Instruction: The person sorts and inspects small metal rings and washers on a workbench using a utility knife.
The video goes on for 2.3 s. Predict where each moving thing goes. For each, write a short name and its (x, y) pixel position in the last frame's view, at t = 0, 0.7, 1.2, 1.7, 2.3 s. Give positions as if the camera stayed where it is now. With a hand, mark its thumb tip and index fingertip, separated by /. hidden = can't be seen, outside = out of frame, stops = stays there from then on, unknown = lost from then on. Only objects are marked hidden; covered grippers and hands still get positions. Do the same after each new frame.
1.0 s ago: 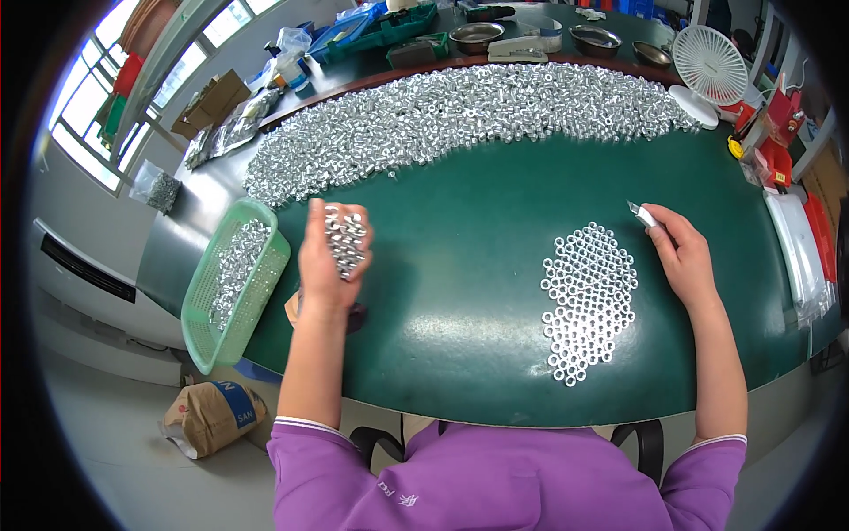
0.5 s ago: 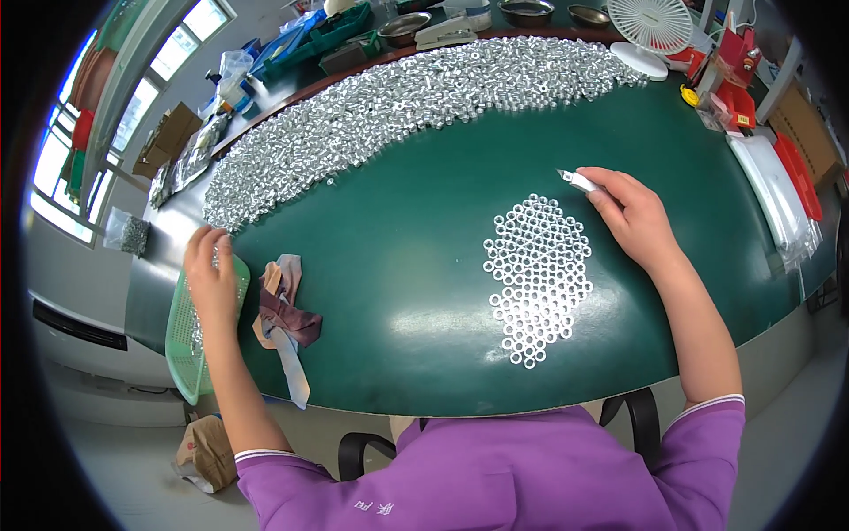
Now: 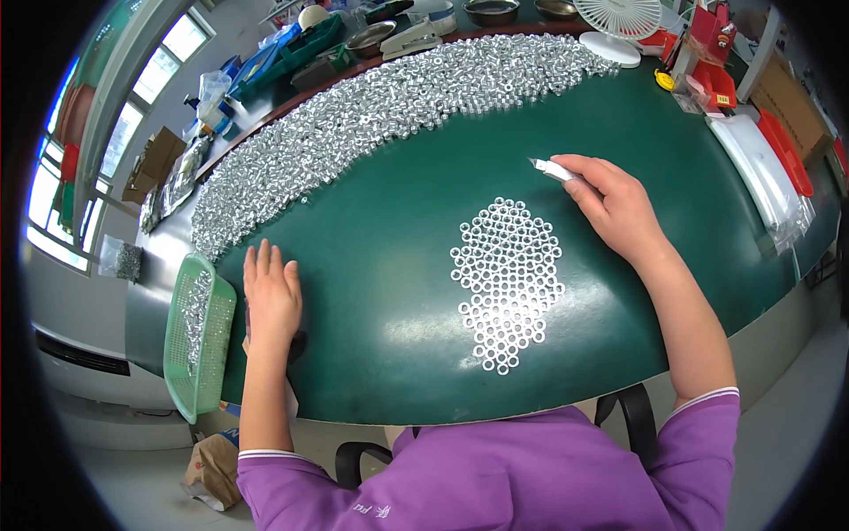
handful of silver metal rings: hidden (467, 250) (451, 266) (424, 254) (388, 238)
left hand: (288, 262)/(277, 247) (479, 208)/(487, 170) (468, 306)/(467, 233) (453, 278)/(454, 254) (377, 194)/(404, 212)

